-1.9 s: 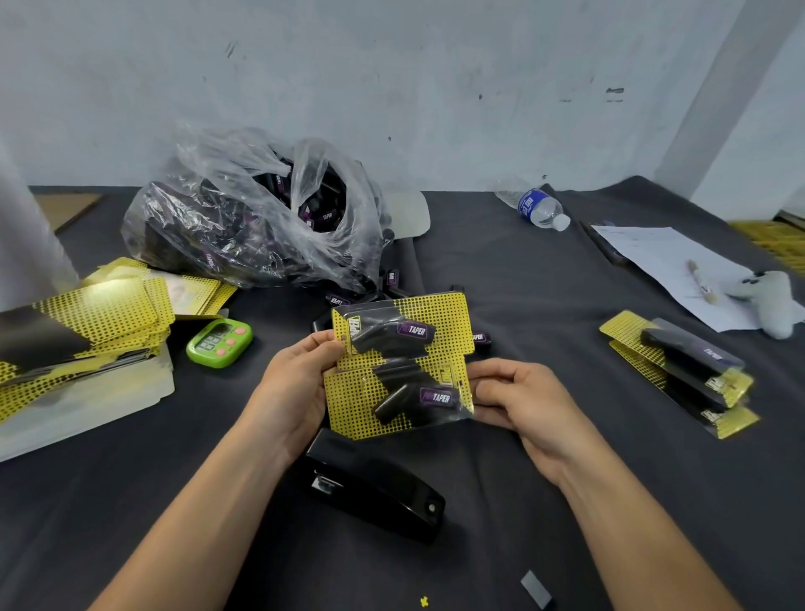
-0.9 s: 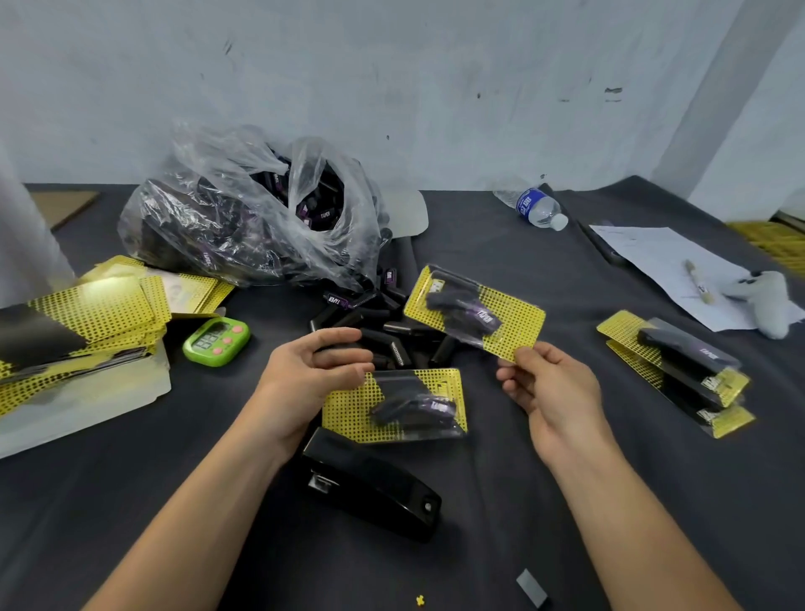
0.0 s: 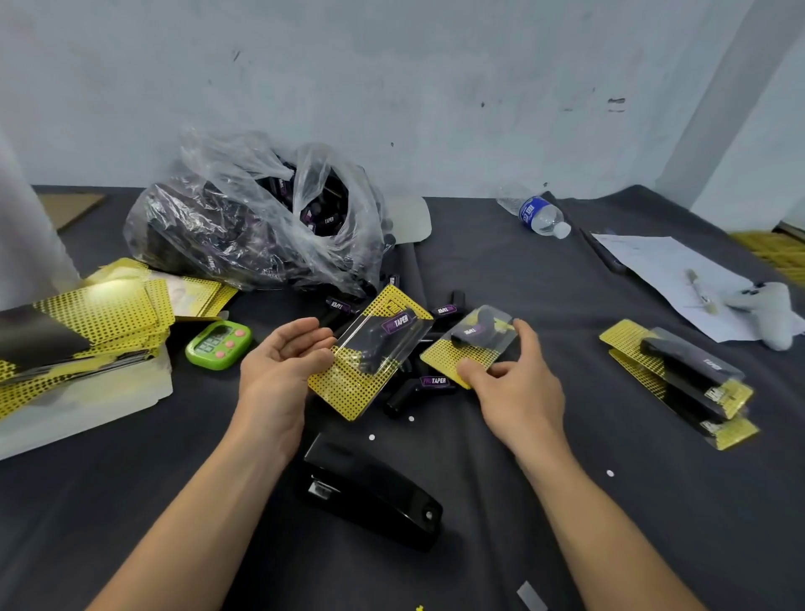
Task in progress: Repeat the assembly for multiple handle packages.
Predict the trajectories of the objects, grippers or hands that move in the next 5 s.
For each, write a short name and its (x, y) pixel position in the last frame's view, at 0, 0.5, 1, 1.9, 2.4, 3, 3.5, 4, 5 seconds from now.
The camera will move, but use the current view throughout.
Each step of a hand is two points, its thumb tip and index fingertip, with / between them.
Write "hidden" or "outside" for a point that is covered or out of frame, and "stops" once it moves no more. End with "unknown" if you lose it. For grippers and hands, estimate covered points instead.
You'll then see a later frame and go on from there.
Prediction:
yellow blister package with black handle: (469, 345) (442, 358) (433, 366) (438, 368) (437, 368) (478, 362) (462, 355) (408, 388) (419, 360)
yellow blister package with black handle: (370, 352) (369, 338) (371, 337) (376, 336) (376, 337) (366, 356) (387, 404) (382, 423) (387, 407)
left hand: (332, 359)/(319, 324) (332, 352)/(318, 319) (333, 351)/(319, 318) (337, 351)/(323, 317) (340, 351)/(326, 319) (323, 350)/(310, 321) (354, 362)/(357, 331) (352, 356)/(367, 341) (350, 336)/(368, 334)
right hand: (461, 355)/(509, 314) (439, 404)/(431, 380) (429, 420)/(420, 406) (433, 421)/(423, 410) (434, 424)/(421, 410) (496, 398)/(471, 383) (500, 346)/(483, 339) (456, 364)/(448, 383) (455, 380)/(443, 361)

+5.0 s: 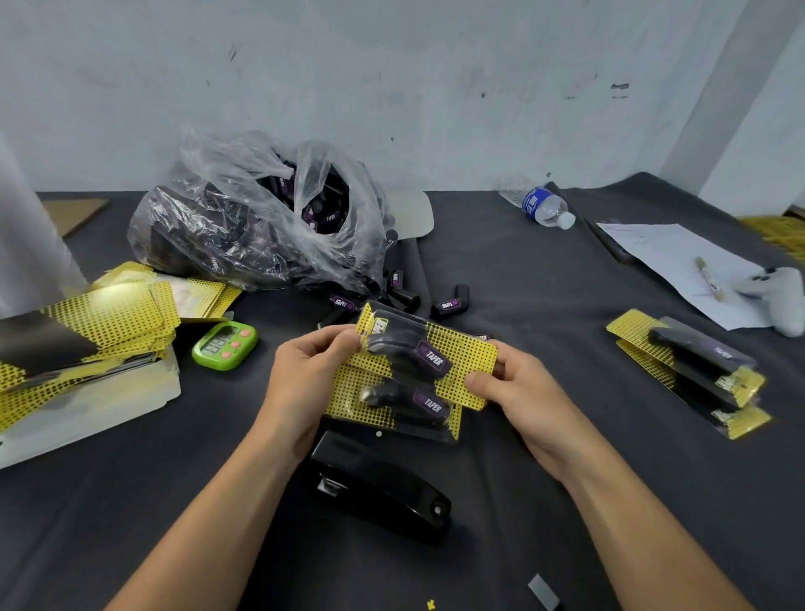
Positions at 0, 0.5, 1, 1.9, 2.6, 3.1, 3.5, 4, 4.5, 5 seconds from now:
yellow blister package with black handle: (424, 355) (474, 341) (560, 298) (587, 331) stops
yellow blister package with black handle: (394, 403) (399, 394) (446, 360) (545, 317) (532, 333) stops
left hand: (354, 333)/(372, 331) (354, 384)/(365, 333) (406, 336)/(416, 308) (404, 327)/(436, 303) (131, 316)/(102, 264) outside outside outside outside outside
right hand: (461, 375)/(449, 356) (511, 355)/(505, 343) (573, 343)/(566, 339) (526, 367)/(558, 348) (285, 334)/(257, 327) outside outside outside outside/(5, 164) outside

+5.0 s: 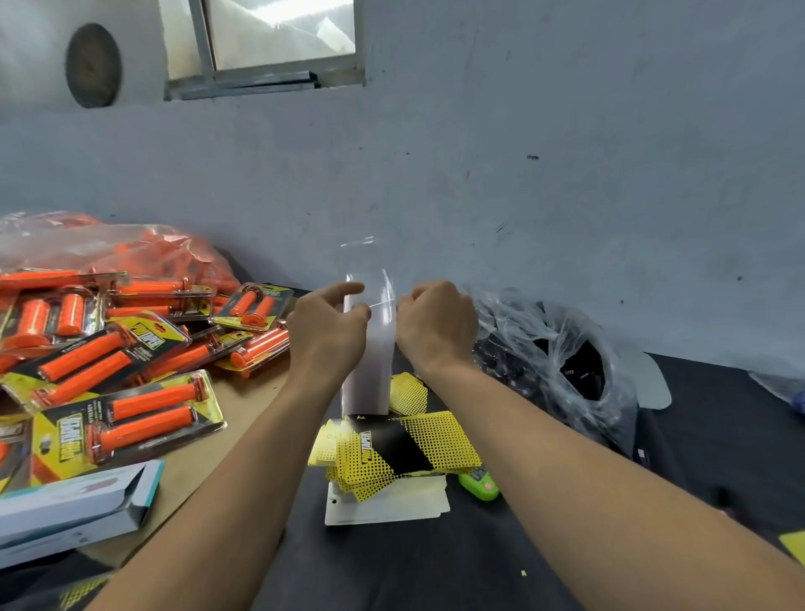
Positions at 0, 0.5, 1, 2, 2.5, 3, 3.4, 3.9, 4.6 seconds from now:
clear plastic blister shell: (367, 280) (505, 384) (555, 509) (567, 527) (578, 535) (584, 543) (586, 546) (583, 548) (585, 537)
black angled handle piece: hidden hidden hidden (659, 538) (640, 509) (595, 524) (599, 526) (596, 519) (646, 499)
left hand: (361, 302)/(359, 279) (488, 323)/(497, 327) (535, 460)/(571, 484) (550, 470)/(585, 489) (571, 486)/(596, 500) (586, 491)/(625, 513) (586, 491)/(623, 508) (590, 495)/(629, 527) (587, 486)/(612, 503)
right hand: (416, 299)/(408, 323) (515, 426)/(523, 445) (673, 540)/(663, 529) (657, 534)/(667, 520) (629, 521)/(624, 498) (613, 528)/(596, 517) (613, 523)/(610, 499) (613, 517)/(616, 493) (634, 516)/(675, 509)

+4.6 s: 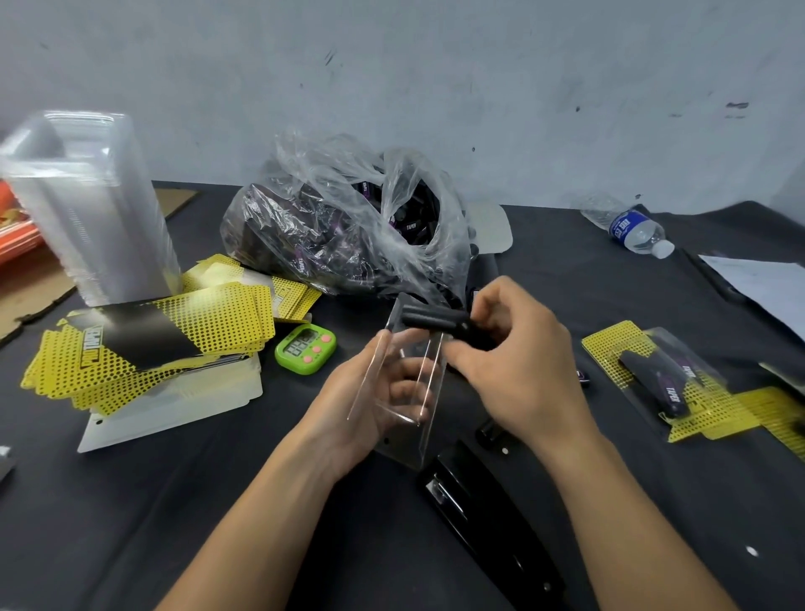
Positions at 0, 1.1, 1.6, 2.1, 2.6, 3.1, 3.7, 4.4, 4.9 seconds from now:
clear plastic blister shell: (402, 380) (407, 382) (413, 385) (412, 383) (414, 375) (410, 390) (412, 381) (358, 334) (364, 343)
black angled handle piece: (450, 324) (420, 365) (412, 353) (414, 365) (425, 325) (413, 389) (408, 377) (371, 319) (368, 329)
yellow and black backing card: (151, 333) (151, 333) (151, 333) (151, 333) (151, 333) (151, 333) (151, 333) (151, 333) (132, 323)
left hand: (397, 327)/(433, 341) (408, 332)/(445, 329) (397, 331)/(446, 350) (406, 338)/(449, 343) (403, 334)/(440, 335) (415, 341)/(441, 347) (393, 337)/(430, 342) (359, 331)/(390, 317) unknown
right hand: (440, 345)/(477, 327) (429, 343)/(425, 326) (427, 329)/(438, 301) (432, 356)/(435, 327) (417, 361)/(419, 345) (433, 361)/(403, 358) (419, 366)/(406, 327) (342, 323)/(333, 290) (210, 321)/(161, 317)

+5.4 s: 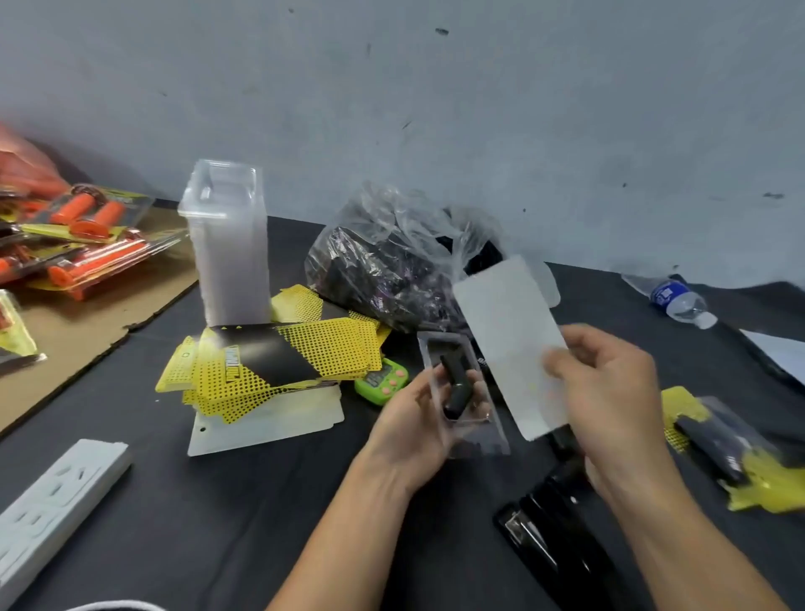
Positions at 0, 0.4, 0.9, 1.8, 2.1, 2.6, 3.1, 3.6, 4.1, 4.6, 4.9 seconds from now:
clear plastic blister shell: (462, 393) (452, 375) (446, 367) (455, 373) (458, 378) (464, 386) (469, 388) (460, 384) (466, 383) stops
black angled handle piece: (457, 382) (452, 365) (445, 361) (451, 363) (457, 369) (462, 375) (467, 378) (458, 374) (463, 374) stops
yellow and black backing card: (516, 346) (566, 466) (560, 448) (583, 443) (581, 445) (626, 483) (638, 531) (640, 529) (608, 475) (577, 462) (573, 462)
left hand: (452, 367)/(483, 367) (436, 356)/(463, 345) (429, 354)/(448, 341) (436, 353)/(455, 342) (442, 356)/(460, 348) (450, 363)/(469, 357) (471, 363)/(475, 358) (446, 363)/(461, 357) (449, 363)/(473, 357) (450, 363)/(471, 354) (451, 362)/(470, 351)
right hand: (546, 355)/(528, 334) (560, 449)/(549, 422) (555, 487)/(543, 428) (604, 435)/(558, 439) (597, 442)/(553, 442) (620, 422)/(624, 423) (599, 446)/(605, 443) (617, 445)/(603, 409) (609, 504)/(572, 472) (560, 468)/(535, 426) (543, 466)/(535, 430)

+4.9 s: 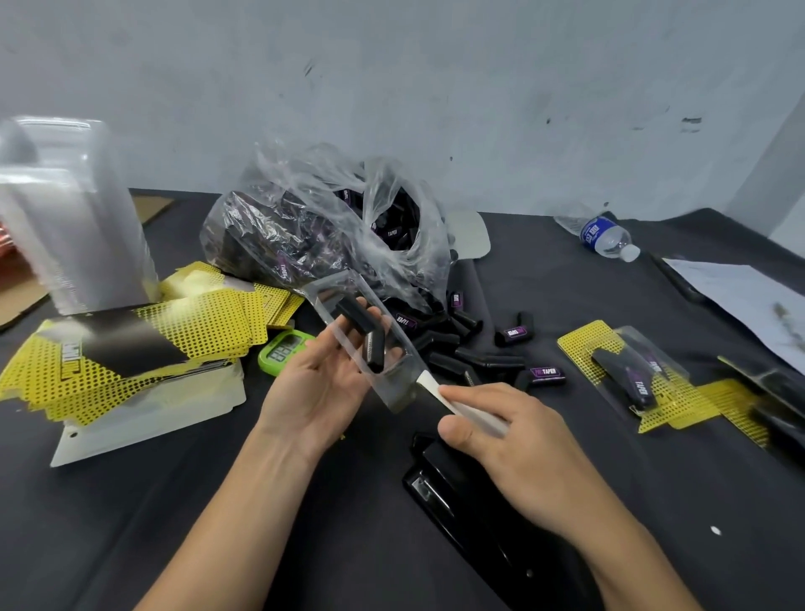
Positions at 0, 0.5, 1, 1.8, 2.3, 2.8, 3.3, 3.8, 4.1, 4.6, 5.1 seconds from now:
clear plastic blister shell: (366, 339) (368, 338) (371, 331) (376, 328) (390, 328) (431, 313) (418, 326) (422, 331) (411, 328) (420, 327) (431, 325)
black angled handle piece: (366, 330) (371, 330) (371, 325) (377, 323) (393, 328) (433, 313) (415, 329) (418, 334) (411, 333) (420, 331) (429, 325)
yellow and black backing card: (468, 411) (454, 399) (461, 388) (462, 387) (471, 417) stops
left hand: (347, 324)/(373, 309) (350, 323)/(379, 310) (350, 319)/(380, 305) (354, 321)/(382, 302) (366, 320)/(399, 309) (394, 335)/(401, 360) (405, 375)/(414, 384) (413, 377)/(420, 375) (406, 386)/(412, 378) (425, 392)/(414, 377) (438, 398)/(420, 378)
right hand: (437, 419)/(438, 383) (428, 411)/(434, 361) (431, 407)/(439, 349) (431, 402)/(444, 352) (422, 429)/(444, 344) (466, 369)/(463, 372) (463, 370)/(470, 393) (474, 378)/(474, 394) (459, 379)/(458, 391) (454, 381)/(459, 388) (453, 376)/(454, 382)

